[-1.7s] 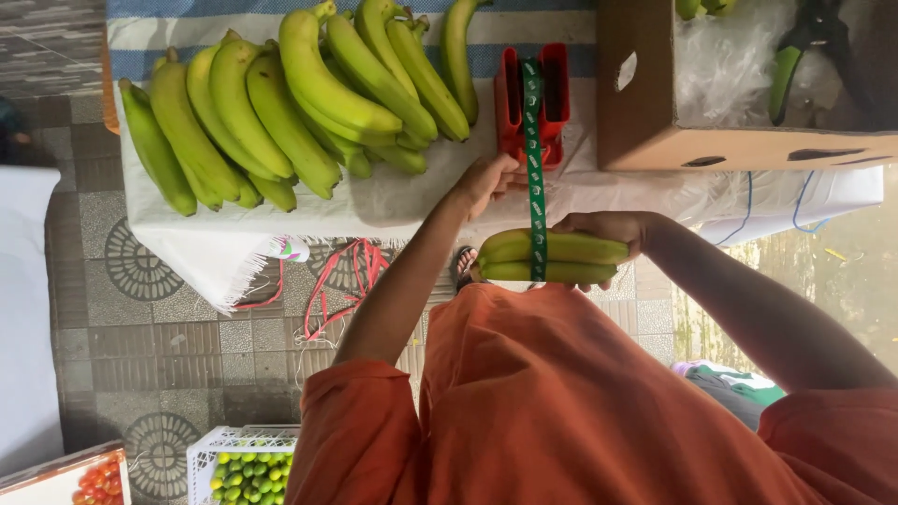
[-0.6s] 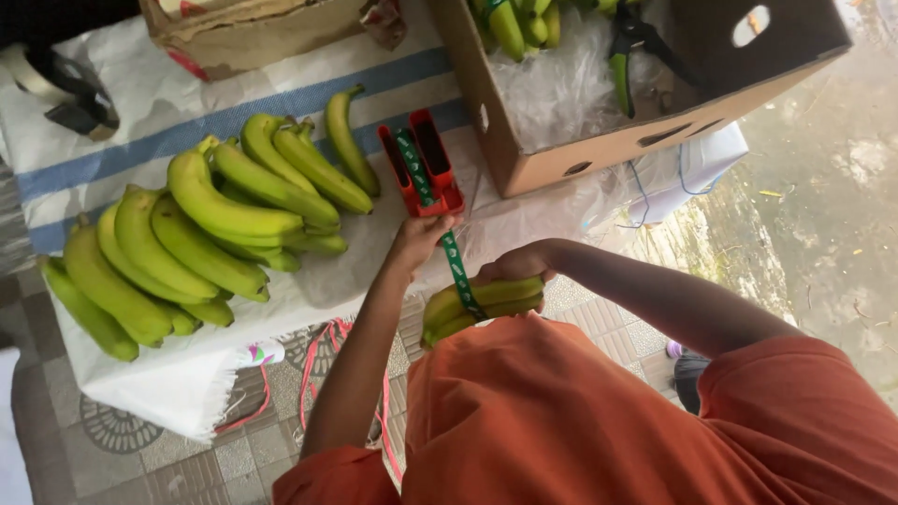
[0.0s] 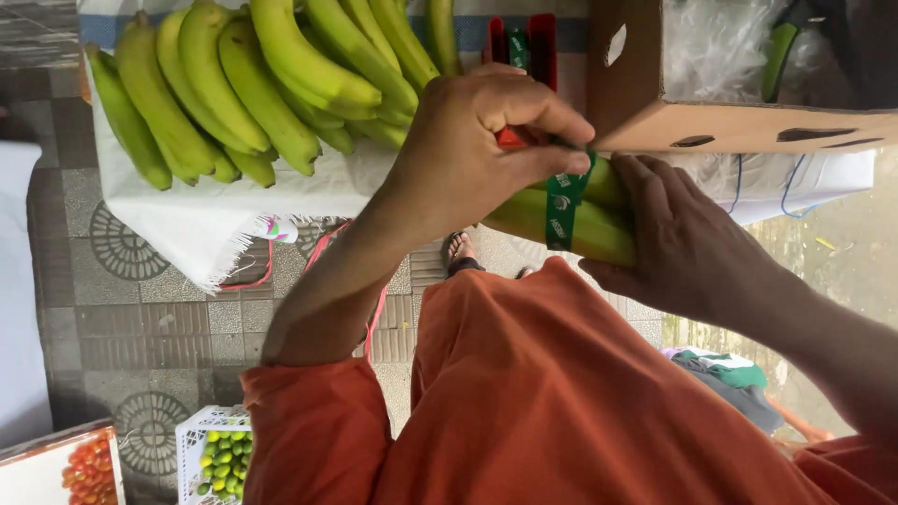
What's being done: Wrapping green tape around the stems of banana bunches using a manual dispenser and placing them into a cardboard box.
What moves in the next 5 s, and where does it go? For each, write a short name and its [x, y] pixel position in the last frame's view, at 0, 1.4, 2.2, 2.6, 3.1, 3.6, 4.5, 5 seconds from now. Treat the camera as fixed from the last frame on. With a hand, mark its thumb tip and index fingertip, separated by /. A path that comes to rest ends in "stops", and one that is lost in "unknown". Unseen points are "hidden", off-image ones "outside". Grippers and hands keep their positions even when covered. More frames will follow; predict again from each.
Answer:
pair of green bananas: [561, 210] [578, 224] [527, 212] [528, 111] [646, 8] outside outside hidden
left hand: [591, 163]/[584, 138] [600, 174]/[603, 154] [548, 154]/[554, 152] [519, 140]/[536, 125] [581, 152]/[590, 77] [598, 115]/[604, 79] [605, 139]/[606, 131] [514, 155]/[519, 179]
right hand: [584, 270]/[617, 155] [606, 279]/[628, 171] [551, 275]/[576, 161] [547, 194]/[589, 87] [663, 52]/[639, 8] outside outside outside

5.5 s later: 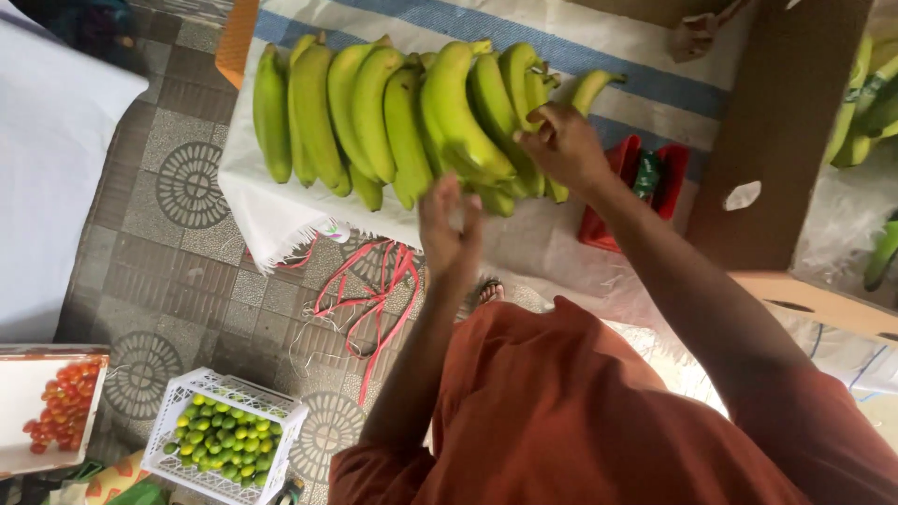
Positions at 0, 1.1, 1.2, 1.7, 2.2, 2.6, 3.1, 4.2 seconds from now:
pair of green bananas: [456, 119] [555, 188] [573, 216] [631, 296] [670, 365] [668, 335] [649, 224] [605, 389]
left hand: [477, 196]/[456, 172] [527, 216]/[525, 172] [544, 239]/[546, 187] [605, 335]/[609, 276] [633, 388]/[634, 326] [630, 374]/[643, 327] [619, 247]/[611, 226] [616, 256]/[600, 248]
right hand: [528, 134]/[529, 120] [586, 200]/[539, 194] [601, 224]/[554, 217] [675, 299]/[641, 302] [707, 375]/[654, 361] [680, 374]/[648, 340] [664, 252]/[650, 239] [636, 430]/[603, 400]

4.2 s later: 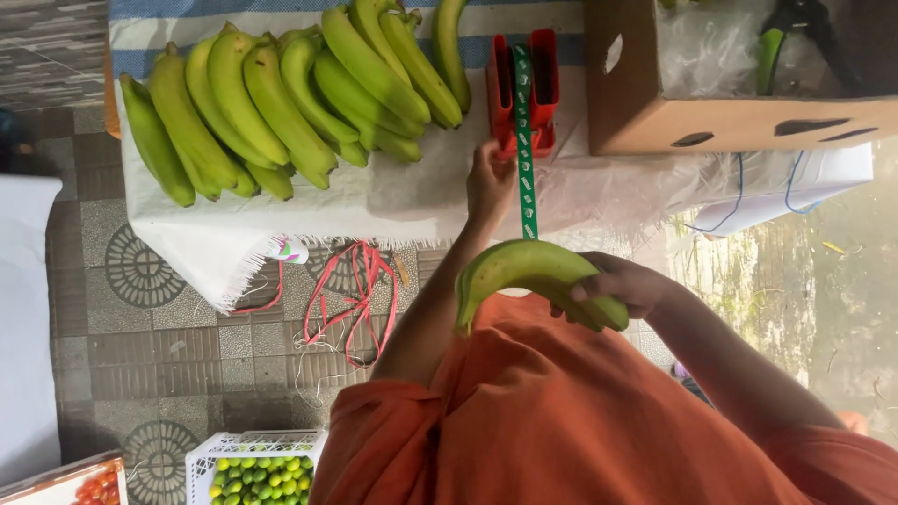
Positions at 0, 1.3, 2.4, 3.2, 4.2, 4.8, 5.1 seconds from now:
pair of green bananas: [539, 274] [585, 202] [530, 154] [533, 162] [547, 259] [546, 257] [548, 246]
left hand: [522, 157]/[508, 157] [515, 229]/[515, 219] [525, 238]/[524, 232] [518, 161]/[513, 151] [537, 132]/[537, 151] [537, 144]/[541, 157] [526, 150]/[527, 162]
right hand: [570, 295]/[540, 284] [601, 221]/[598, 206] [547, 155]/[537, 160] [552, 157]/[533, 171] [561, 264]/[555, 274] [556, 264]/[553, 270] [561, 259]/[557, 265]

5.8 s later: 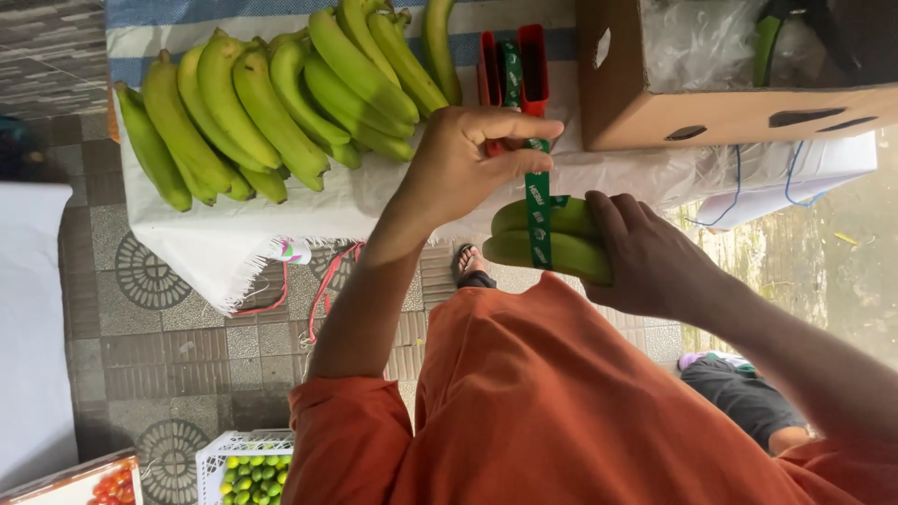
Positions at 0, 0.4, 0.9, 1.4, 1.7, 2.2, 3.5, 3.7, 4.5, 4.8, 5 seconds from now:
pair of green bananas: [553, 238] [562, 251] [576, 252] [573, 213] [610, 157] [654, 147] [587, 100] [547, 106] outside outside outside
left hand: [555, 165]/[559, 123] [570, 159]/[568, 149] [585, 197]/[585, 195] [552, 176]/[540, 187] [587, 197]/[591, 170] [590, 155]/[575, 177] [548, 117]/[520, 69] [546, 110]/[534, 77] [550, 88]/[534, 60] [578, 92]/[564, 73] [587, 89]/[575, 70]
right hand: [581, 293]/[591, 202] [609, 291]/[598, 201] [613, 293]/[620, 199] [606, 268]/[637, 167] [640, 233]/[632, 165] [684, 196]/[618, 162] [623, 135]/[554, 117] [575, 130]/[521, 113] outside outside outside

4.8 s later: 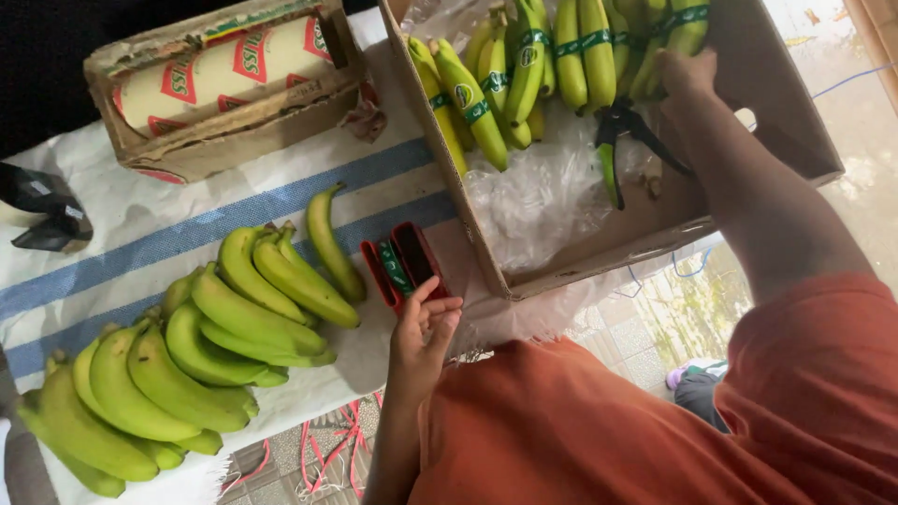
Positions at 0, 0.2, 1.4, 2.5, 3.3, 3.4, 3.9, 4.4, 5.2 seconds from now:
green banana with an oval sticker: [253, 317] [253, 317] [253, 317] [399, 309] [369, 283] [368, 283] [376, 295] [408, 282] [387, 302]
single green banana: [328, 243] [328, 243] [328, 243] [328, 243] [328, 243] [328, 243] [338, 255] [343, 217] [353, 315]
left hand: [451, 315]/[438, 280] [459, 307]/[446, 275] [323, 434]/[338, 429] [341, 233]/[324, 221] [233, 246]/[213, 235] [243, 242]/[221, 234] [329, 216]/[315, 205] [344, 203]/[317, 184] [365, 270]/[359, 246]
right hand: [659, 54]/[685, 51] [655, 58]/[672, 54] [250, 353]/[249, 297] [394, 309]/[384, 296] [367, 288]/[356, 276] [365, 288]/[355, 274] [369, 305]/[355, 278] [410, 282]/[385, 276] [376, 294]/[366, 285]

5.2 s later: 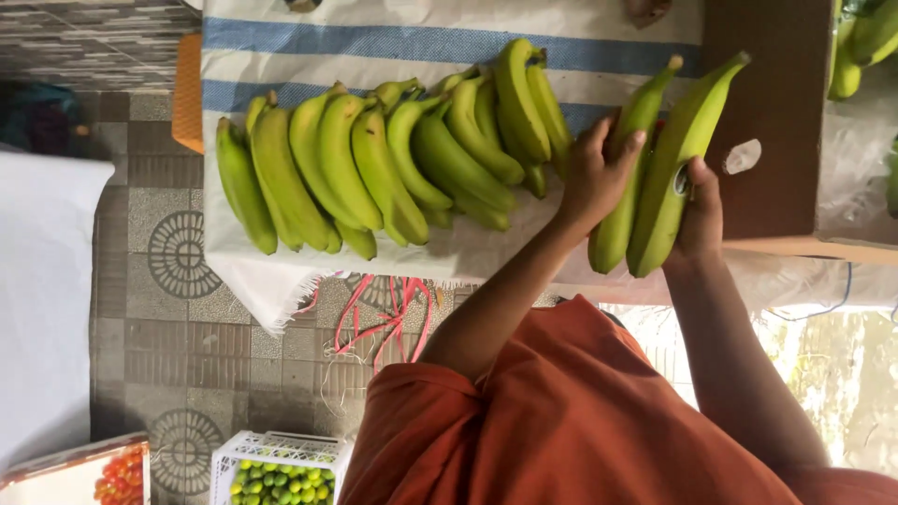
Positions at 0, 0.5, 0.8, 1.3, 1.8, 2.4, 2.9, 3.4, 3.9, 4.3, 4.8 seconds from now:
green banana with an oval sticker: [679, 166] [684, 192] [698, 186] [647, 64] [621, 41] [623, 77] [648, 89] stops
single green banana: [627, 166] [629, 200] [643, 196] [606, 72] [575, 84] [610, 86] stops
pair of green bananas: [435, 157] [435, 157] [435, 157] [445, 164] [393, 192] [413, 211] [544, 196] [603, 222] [658, 293] [699, 329] [729, 280]
left hand: [642, 131]/[627, 110] [484, 120]/[435, 72] [439, 112]/[427, 85] [451, 109]/[450, 91] [361, 136]/[331, 107] [388, 114]/[376, 59] [540, 100]/[530, 56] [600, 185]/[578, 154] [631, 255]/[617, 236] [663, 287]/[655, 270] [628, 265]/[630, 255]
right hand: [697, 146]/[658, 141] [680, 191]/[621, 160] [705, 192]/[654, 161] [652, 20]/[642, 7] [605, 33]/[612, 45] [613, 46]/[623, 62] [563, 133]/[536, 103] [617, 153]/[597, 161] [638, 273]/[614, 260] [673, 304]/[640, 301] [683, 276]/[675, 250]

